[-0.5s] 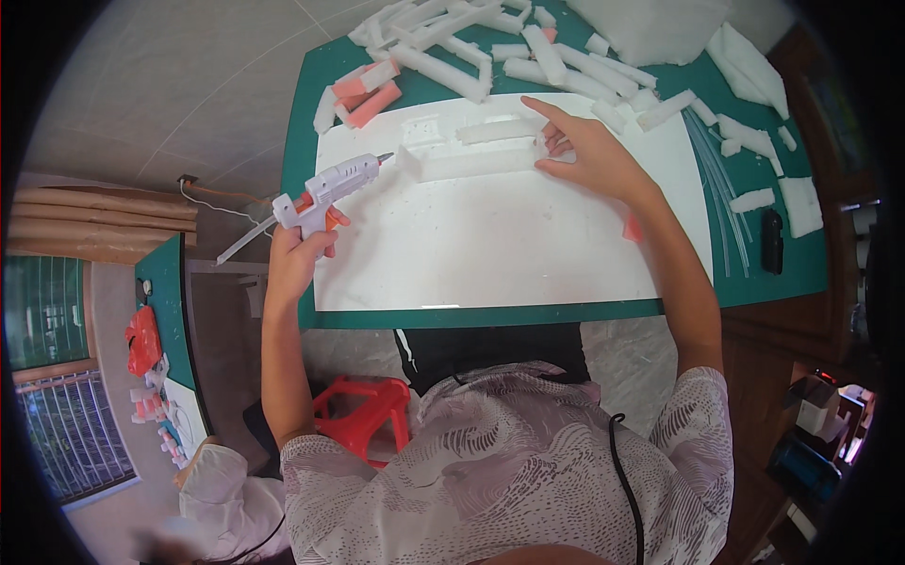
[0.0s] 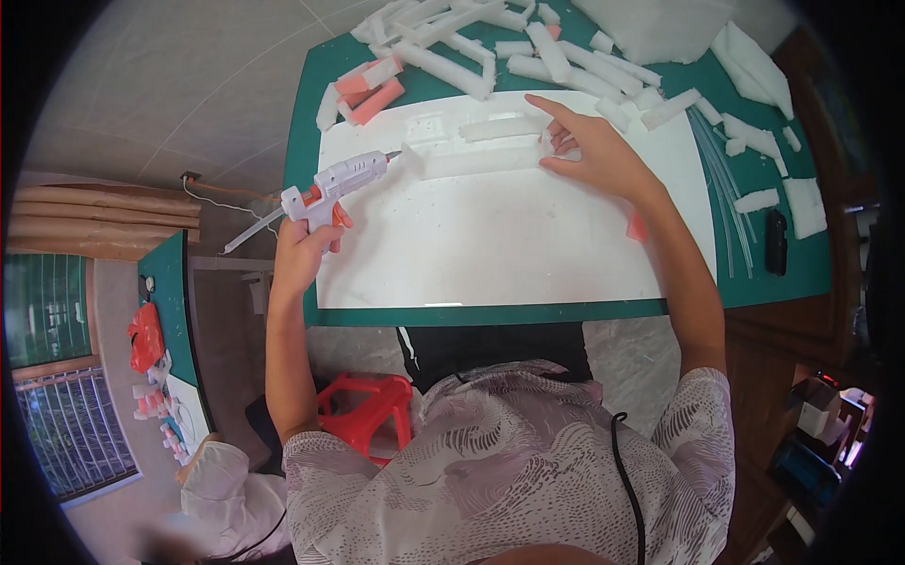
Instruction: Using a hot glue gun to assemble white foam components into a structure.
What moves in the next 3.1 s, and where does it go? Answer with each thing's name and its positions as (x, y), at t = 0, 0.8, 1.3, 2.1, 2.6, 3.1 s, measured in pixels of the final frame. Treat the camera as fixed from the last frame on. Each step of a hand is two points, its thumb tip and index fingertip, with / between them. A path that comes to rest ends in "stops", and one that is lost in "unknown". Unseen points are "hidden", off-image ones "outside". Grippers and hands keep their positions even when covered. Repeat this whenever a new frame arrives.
white hot glue gun: (337, 186) (324, 195) (404, 260) (411, 246) stops
white foam strip: (501, 129) (501, 129) (501, 129) (502, 120) (502, 115) (477, 98)
left hand: (335, 230)/(342, 210) (329, 242)/(333, 203) (384, 283)/(380, 258) (505, 119)/(517, 102) (496, 124)/(509, 104) (429, 110)/(496, 86)
right hand: (544, 166)/(525, 102) (544, 166)/(525, 102) (544, 165)/(527, 98) (539, 169)/(530, 90) (537, 166)/(529, 84) (537, 163)/(538, 67)

